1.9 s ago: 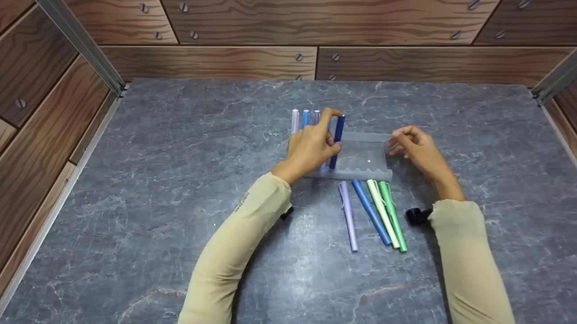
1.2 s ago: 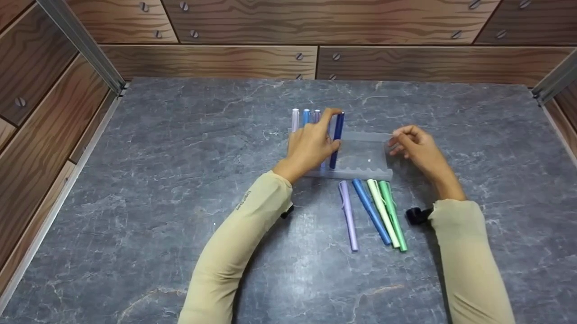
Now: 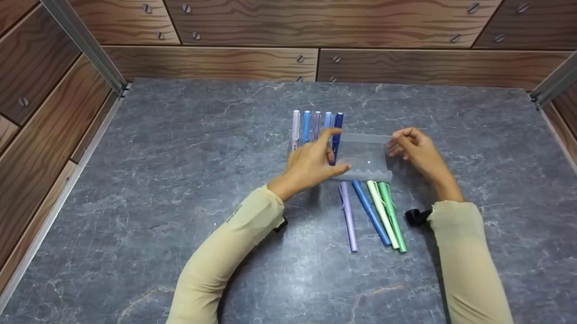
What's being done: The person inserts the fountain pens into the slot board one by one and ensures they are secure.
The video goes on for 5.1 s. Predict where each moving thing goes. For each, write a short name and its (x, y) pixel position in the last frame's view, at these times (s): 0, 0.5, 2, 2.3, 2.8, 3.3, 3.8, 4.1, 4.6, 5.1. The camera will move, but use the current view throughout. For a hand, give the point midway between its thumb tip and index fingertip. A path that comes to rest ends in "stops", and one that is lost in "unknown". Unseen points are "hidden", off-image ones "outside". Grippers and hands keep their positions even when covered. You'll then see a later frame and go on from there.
left hand: (354, 153) (356, 173) (353, 200) (351, 200) (350, 201) (350, 201) (349, 200) (350, 201) (351, 198) (352, 197)

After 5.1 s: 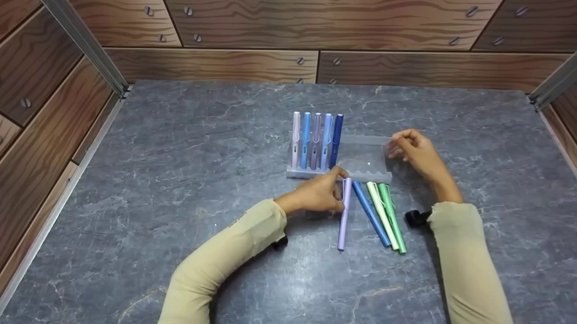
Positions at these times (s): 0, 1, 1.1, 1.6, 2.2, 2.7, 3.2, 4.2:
lavender fountain pen: (344, 213) (347, 202) (347, 198) (347, 180) (350, 166) (349, 158) (350, 153) (348, 143)
left hand: (352, 198) (357, 186) (357, 182) (355, 167) (358, 154) (358, 148) (357, 144) (355, 136)

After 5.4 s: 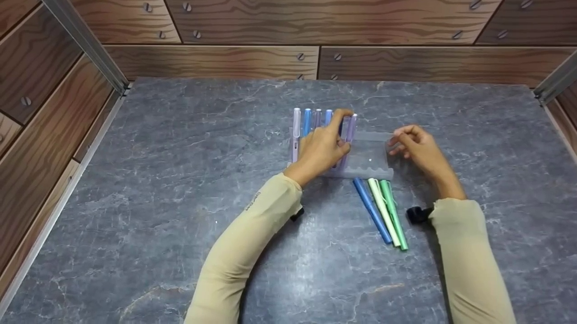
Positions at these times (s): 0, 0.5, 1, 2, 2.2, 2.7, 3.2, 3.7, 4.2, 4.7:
left hand: (357, 135) (358, 134) (357, 133) (365, 160) (367, 167) (373, 181) (371, 193) (370, 196) (369, 198) (366, 199)

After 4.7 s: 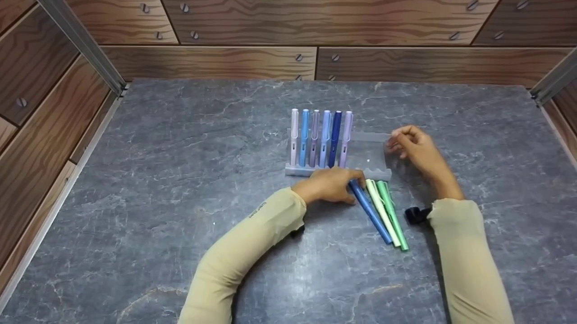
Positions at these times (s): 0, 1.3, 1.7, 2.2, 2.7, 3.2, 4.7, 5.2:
medium blue fountain pen: (371, 212) (370, 217) (371, 218) (375, 212) (364, 198) (362, 188) (351, 162) (349, 155)
left hand: (365, 200) (362, 205) (363, 206) (364, 205) (364, 193) (363, 184) (356, 161) (356, 152)

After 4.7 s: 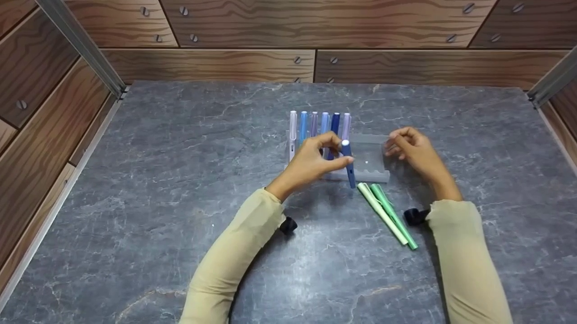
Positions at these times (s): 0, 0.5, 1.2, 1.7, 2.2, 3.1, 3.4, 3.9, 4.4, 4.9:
medium blue fountain pen: (349, 164) (347, 156) (349, 148) (353, 149) stops
left hand: (355, 162) (354, 154) (355, 145) (361, 148) (362, 147) (364, 148) (365, 145) stops

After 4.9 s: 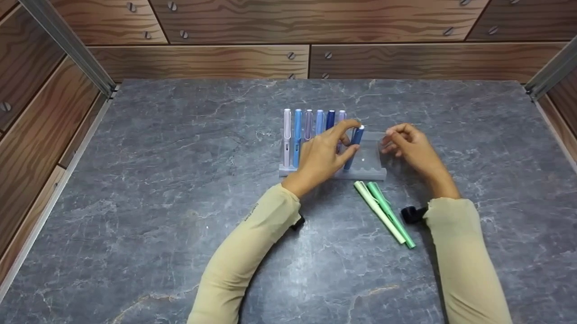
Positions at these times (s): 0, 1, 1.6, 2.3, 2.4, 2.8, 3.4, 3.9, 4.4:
left hand: (365, 141) (363, 139) (357, 135) (357, 132) (357, 132) (358, 132) (361, 136) (366, 160) (375, 185)

